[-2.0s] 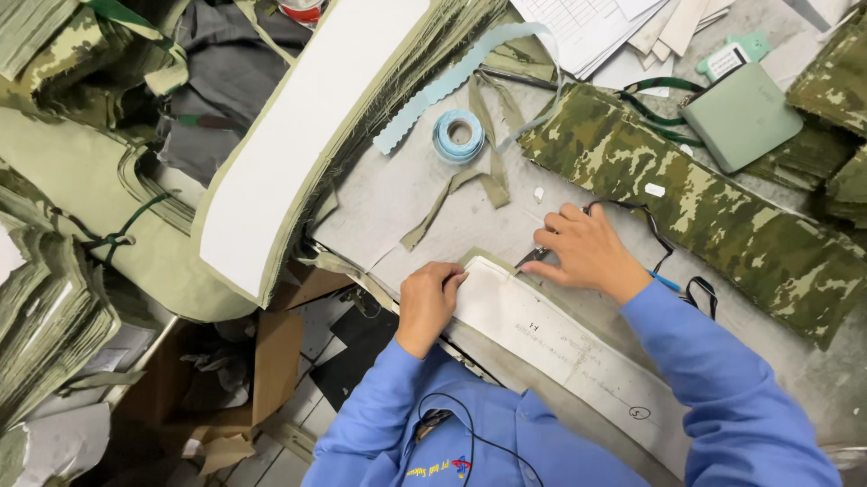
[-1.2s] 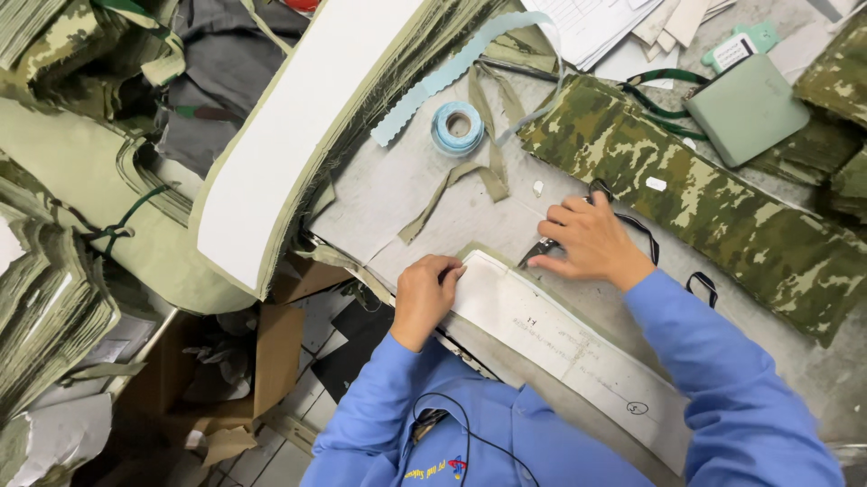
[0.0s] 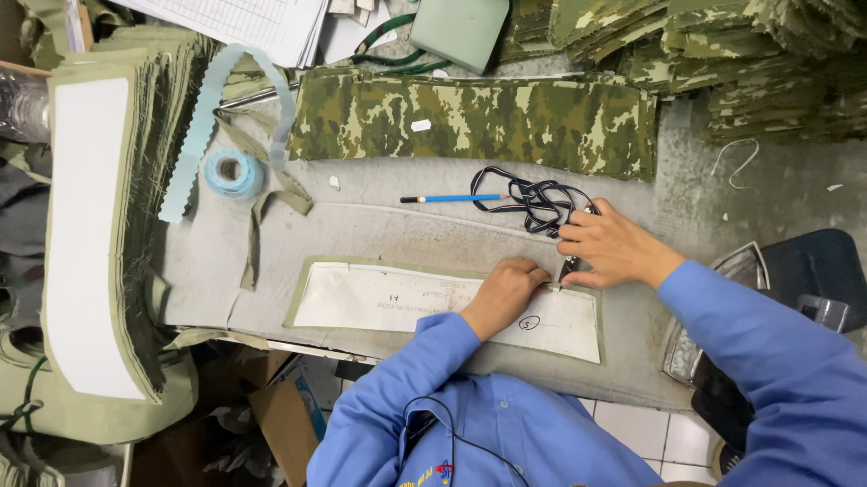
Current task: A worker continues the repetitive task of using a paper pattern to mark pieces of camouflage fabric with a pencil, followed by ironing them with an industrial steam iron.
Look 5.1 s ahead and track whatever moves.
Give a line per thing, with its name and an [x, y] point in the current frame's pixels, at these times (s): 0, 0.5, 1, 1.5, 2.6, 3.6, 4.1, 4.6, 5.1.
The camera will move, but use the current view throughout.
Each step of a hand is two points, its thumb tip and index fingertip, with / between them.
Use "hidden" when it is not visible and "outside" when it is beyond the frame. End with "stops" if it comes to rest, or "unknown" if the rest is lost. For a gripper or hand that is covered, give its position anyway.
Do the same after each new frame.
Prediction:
black thread snips with lanyard: [570, 264] [571, 264] [570, 264] [584, 227] stops
industrial steam iron: [718, 325] [718, 325] [718, 325] [718, 325] [557, 328] [399, 288] [484, 338] [665, 362] [650, 373]
white paper pattern: [447, 304] [445, 301] [445, 303] [446, 301] [403, 293] [442, 298] stops
camouflage fabric piece with white lining: [447, 272] [446, 271] [446, 272] [449, 271] [401, 276] [386, 281] [378, 285] [440, 286] [444, 283]
left hand: [541, 280]/[543, 283] [544, 281]/[545, 282] [544, 283]/[545, 284] [548, 295]/[548, 296] [471, 293]/[486, 282] [341, 286]/[338, 280] [350, 292]/[349, 279] [476, 300]/[497, 276] [502, 300]/[508, 297]
right hand: [564, 285]/[568, 253] [566, 284]/[572, 252] [563, 283]/[571, 253] [600, 257]/[599, 215] [556, 337]/[571, 290] [382, 304]/[388, 266] [478, 353]/[485, 315] [668, 363]/[705, 333] [670, 345]/[690, 333]

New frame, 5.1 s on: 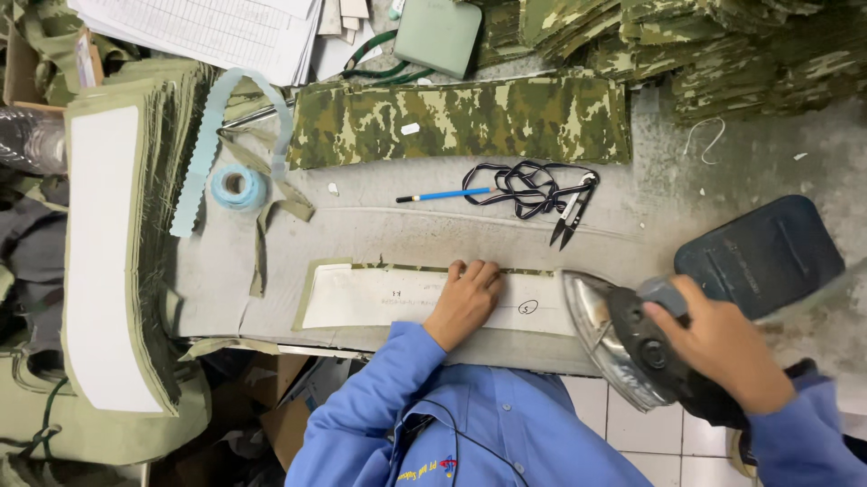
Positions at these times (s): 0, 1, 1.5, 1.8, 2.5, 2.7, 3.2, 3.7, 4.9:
industrial steam iron: [634, 338] [684, 297] stops
white paper pattern: [436, 298] [470, 291] [448, 228] stops
blue pencil: [444, 195] [444, 195] [439, 196] [453, 169] [614, 207] [701, 227] [680, 159] [565, 145] [491, 96]
camouflage fabric piece with white lining: [433, 269] [445, 331] [422, 294] [399, 298] [562, 261] [569, 219] [507, 149] [442, 121] [442, 121]
light blue label strip and roll: [206, 149] [206, 149] [206, 149] [206, 149] [206, 149] [206, 149] [206, 149] [199, 149] [170, 163]
left hand: [491, 285]/[497, 281] [297, 281]/[306, 277] [314, 288]/[289, 282] [298, 308]/[304, 316] [406, 258]/[420, 239] [411, 220]/[423, 180] [363, 131]/[365, 128] [273, 158]/[257, 138] [371, 187]/[363, 149]
right hand: [649, 308]/[667, 297] [601, 299]/[618, 292] [478, 197]/[467, 183] [466, 189]/[460, 177] unknown

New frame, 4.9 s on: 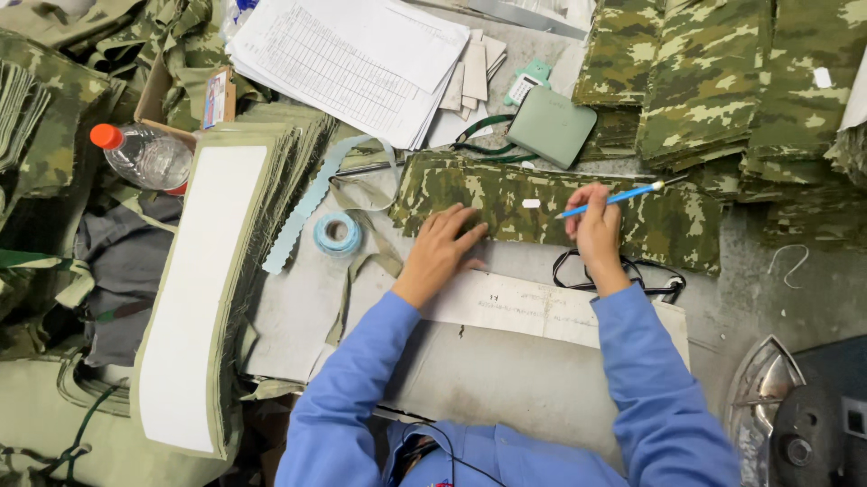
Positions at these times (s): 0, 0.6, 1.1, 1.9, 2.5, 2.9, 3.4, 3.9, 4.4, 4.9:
blue pencil: [616, 198] [582, 216] [617, 218] [508, 324] [546, 249] [580, 250] stops
camouflage fabric piece with white lining: [198, 295] [198, 295] [198, 295] [205, 244] [346, 405] [205, 248] [201, 273] [198, 262] [298, 325] [543, 409]
camouflage fabric piece with white lining: hidden hidden hidden hidden hidden hidden [277, 232] [270, 230] [230, 291] [230, 291]
left hand: [482, 261]/[483, 224] [486, 236]/[488, 222] [447, 242]/[440, 221] [214, 297]/[148, 313] [311, 395]/[291, 375] [169, 293]/[127, 273] [222, 293]/[174, 299] [196, 280]/[165, 280] [346, 350]/[351, 342] [444, 350]/[435, 325]
right hand: [592, 187]/[567, 204] [534, 204]/[542, 206] [555, 208]/[564, 211] [519, 380]/[521, 371] [549, 282]/[551, 268] [515, 340]/[510, 333] [513, 328]/[516, 327] [512, 327]/[516, 328] [541, 385]/[551, 358] [601, 379]/[620, 365]

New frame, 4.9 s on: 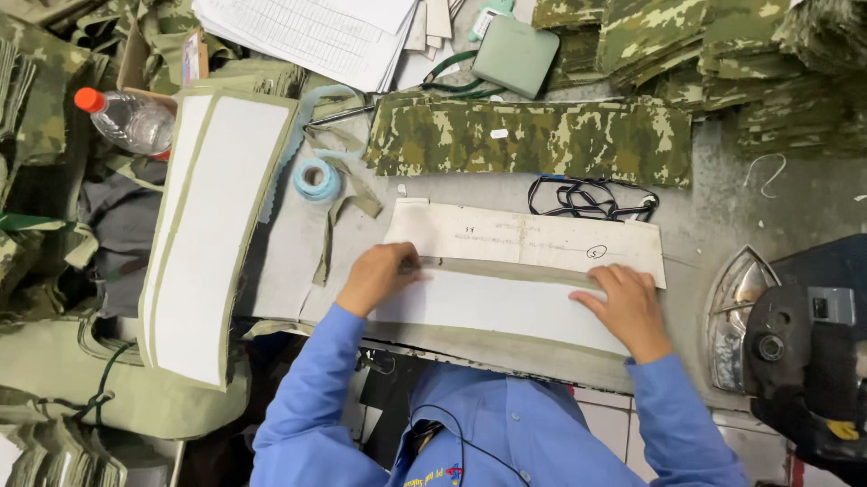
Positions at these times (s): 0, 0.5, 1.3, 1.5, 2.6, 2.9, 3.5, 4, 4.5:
black thread snips with lanyard: [639, 210] [639, 210] [639, 210] [639, 210] [408, 240] [408, 239] [407, 244] [570, 261] [604, 269]
white paper pattern: [524, 239] [521, 248] [497, 307] [498, 307] [485, 305] [480, 305] [483, 305] [503, 308] [485, 307]
camouflage fabric piece with white lining: [501, 307] [523, 285] [523, 285] [523, 285] [440, 277] [434, 274] [434, 275] [476, 275] [489, 278]
left hand: [423, 281]/[413, 260] [383, 230]/[377, 225] [371, 291]/[362, 287] [370, 289]/[364, 287] [365, 287]/[365, 285] [364, 288]/[365, 286] [365, 288]/[364, 287] [423, 282]/[415, 265] [579, 281]/[579, 288]
right hand: [575, 298]/[594, 284] [663, 283]/[670, 261] [633, 338]/[632, 321] [644, 314]/[640, 303] [404, 258]/[420, 228] [404, 259]/[415, 228] [403, 263]/[413, 234] [563, 279]/[573, 247] [599, 286]/[605, 257]

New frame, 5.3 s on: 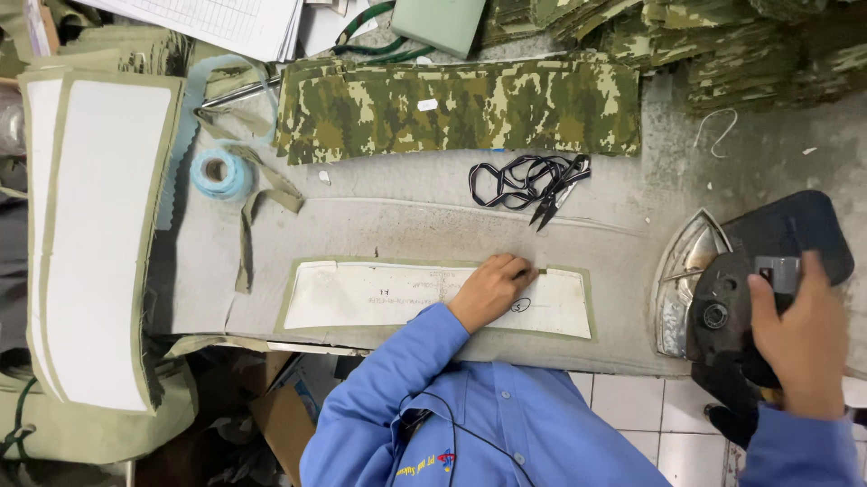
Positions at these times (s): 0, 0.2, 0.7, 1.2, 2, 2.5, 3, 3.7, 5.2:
industrial steam iron: [714, 300] [686, 307] [567, 305] [468, 278] [407, 269] [515, 303] [598, 295] [717, 283] [717, 283]
white paper pattern: [436, 295] [436, 295] [436, 295] [436, 295] [436, 295] [436, 295] [449, 299] [441, 219] [441, 219]
camouflage fabric piece with white lining: [440, 265] [440, 265] [416, 263] [390, 258] [326, 266] [392, 264] [446, 270] [435, 292] [466, 101]
light blue label strip and roll: [217, 168] [217, 168] [217, 168] [217, 168] [217, 168] [217, 168] [217, 168] [217, 168] [202, 127]
left hand: [531, 279]/[535, 271] [529, 279]/[535, 271] [476, 279]/[488, 270] [382, 276]/[394, 269] [317, 284]/[312, 279] [346, 291]/[339, 269] [302, 289]/[304, 290] [295, 294]/[279, 292] [270, 131]/[236, 117]
right hand: [756, 278]/[811, 251] [705, 298]/[737, 276] [567, 314]/[579, 281] [448, 297]/[456, 260] [363, 295]/[371, 258] [488, 307]/[504, 275] unknown

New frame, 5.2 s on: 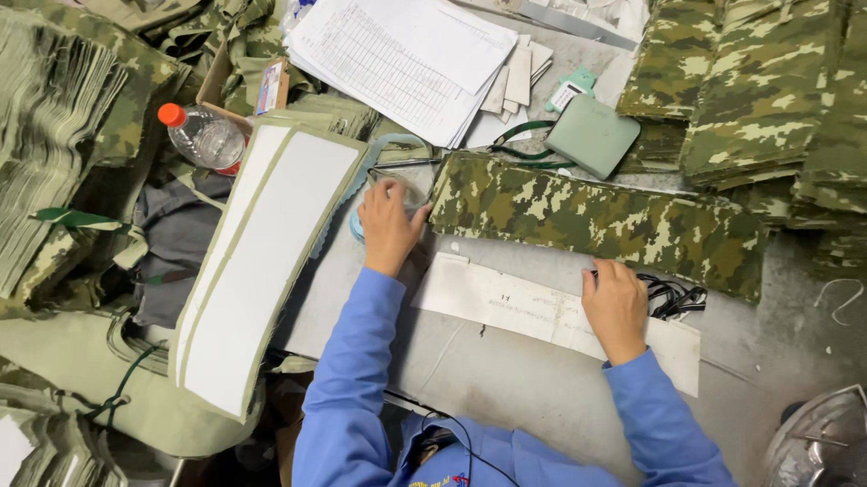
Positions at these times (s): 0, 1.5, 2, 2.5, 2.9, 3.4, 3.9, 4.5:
blue pencil: hidden [549, 256] [499, 274] [655, 223] [626, 227] [628, 227] [605, 247] [580, 267]
camouflage fabric piece with white lining: [268, 268] [268, 268] [268, 268] [268, 268] [274, 259] [273, 256] [272, 264] [276, 235]
light blue label strip and roll: [373, 189] [411, 242] [412, 244] [363, 218] stops
left hand: [426, 206]/[405, 189] [445, 309]/[448, 297] [449, 305]/[453, 292] [332, 275]/[314, 263] [243, 304]/[201, 307] [249, 301]/[199, 311] [226, 297]/[203, 299] [254, 297]/[215, 304]
right hand: [588, 271]/[597, 260] [562, 276]/[565, 274] [482, 274]/[486, 276] [625, 211]/[601, 224] [579, 208]/[591, 219] [584, 209]/[595, 219] [584, 262]/[594, 262] [542, 371]/[545, 367]

